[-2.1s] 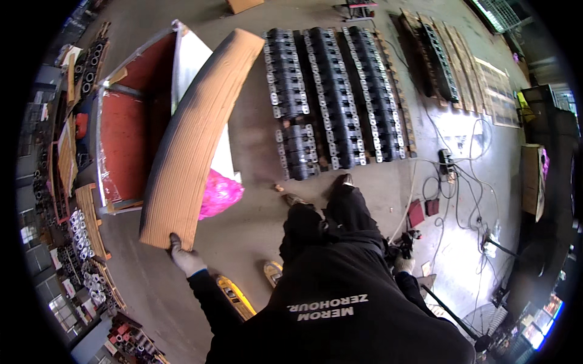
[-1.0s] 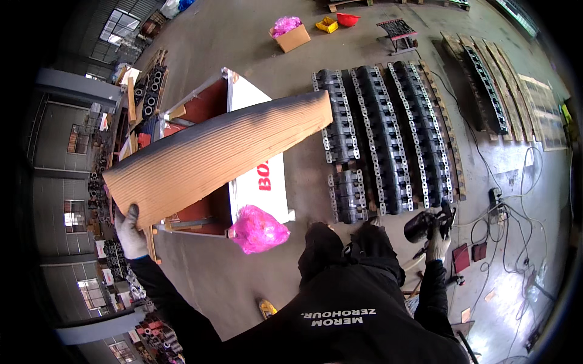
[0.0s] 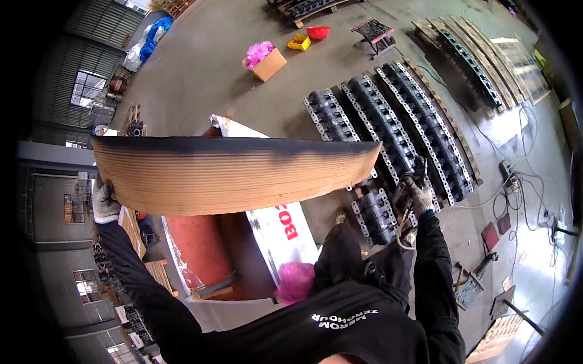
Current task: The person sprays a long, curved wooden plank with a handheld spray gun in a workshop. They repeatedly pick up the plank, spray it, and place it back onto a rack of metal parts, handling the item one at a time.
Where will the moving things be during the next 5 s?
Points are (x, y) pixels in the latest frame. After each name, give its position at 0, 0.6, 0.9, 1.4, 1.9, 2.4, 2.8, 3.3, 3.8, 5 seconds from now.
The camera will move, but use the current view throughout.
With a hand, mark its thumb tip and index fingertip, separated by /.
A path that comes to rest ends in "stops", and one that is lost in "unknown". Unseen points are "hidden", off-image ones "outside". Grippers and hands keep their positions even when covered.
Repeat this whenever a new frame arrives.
long tan cardboard plank with black-painted edge: (237, 175) (242, 183) (255, 157) (275, 119) (297, 133) (316, 152) stops
black spray gun: (413, 179) (419, 168) (405, 156) (395, 173) (414, 189) (415, 192) (406, 188) (405, 188) (397, 179) (338, 107)
left hand: (105, 186)/(108, 164) (72, 209)/(69, 188) (96, 156)/(102, 141) (277, 136)/(268, 132) (296, 143)/(289, 142) (314, 158)/(305, 159) (315, 163)/(306, 164) (314, 164)/(306, 164) (318, 164)/(311, 165) (323, 166)/(314, 168)
right hand: (408, 179)/(410, 175) (416, 169)/(414, 166) (396, 163)/(396, 152) (382, 179)/(386, 175) (412, 193)/(414, 190) (417, 195)/(419, 193) (409, 189)/(411, 182) (407, 190)/(408, 189) (399, 180)/(400, 181) (337, 108)/(340, 108)

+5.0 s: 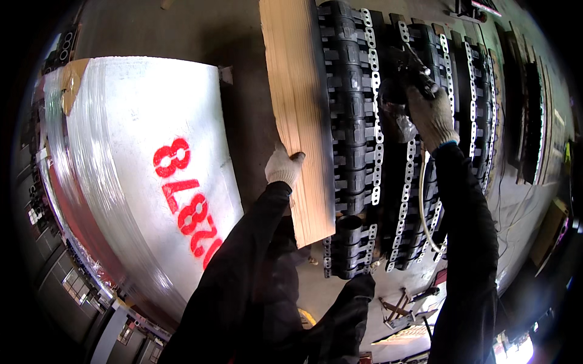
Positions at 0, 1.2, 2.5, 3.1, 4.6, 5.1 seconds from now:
long tan cardboard plank with black-painted edge: (301, 123) (304, 112) (300, 110) (301, 111) stops
black spray gun: (407, 80) (384, 61) (393, 59) (398, 77) (415, 92) (402, 117)
right hand: (408, 86)/(407, 83) (382, 65)/(384, 66) (394, 61)/(393, 61) (401, 82)/(399, 79) (416, 100)/(413, 97) (405, 131)/(404, 123)

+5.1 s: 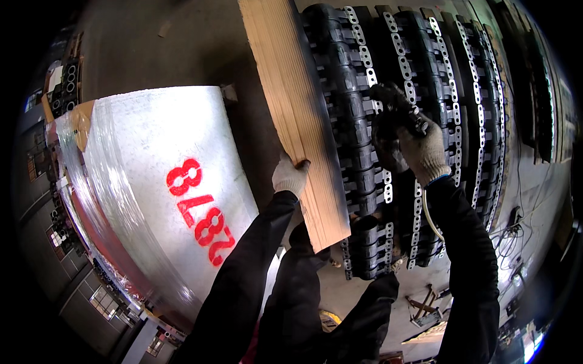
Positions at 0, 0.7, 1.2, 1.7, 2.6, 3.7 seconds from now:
long tan cardboard plank with black-painted edge: (301, 123) (306, 130) (306, 131) (305, 132) (304, 134) (308, 141)
black spray gun: (394, 112) (414, 142) (398, 159) (413, 142) (419, 177) (407, 198)
left hand: (305, 163)/(284, 155) (304, 158)/(282, 146) (305, 158)/(284, 148) (303, 158)/(283, 149) (300, 158)/(282, 149) (303, 154)/(278, 140)
right hand: (398, 126)/(398, 118) (413, 157)/(414, 144) (398, 168)/(399, 161) (410, 151)/(409, 149) (418, 186)/(417, 177) (405, 212)/(408, 197)

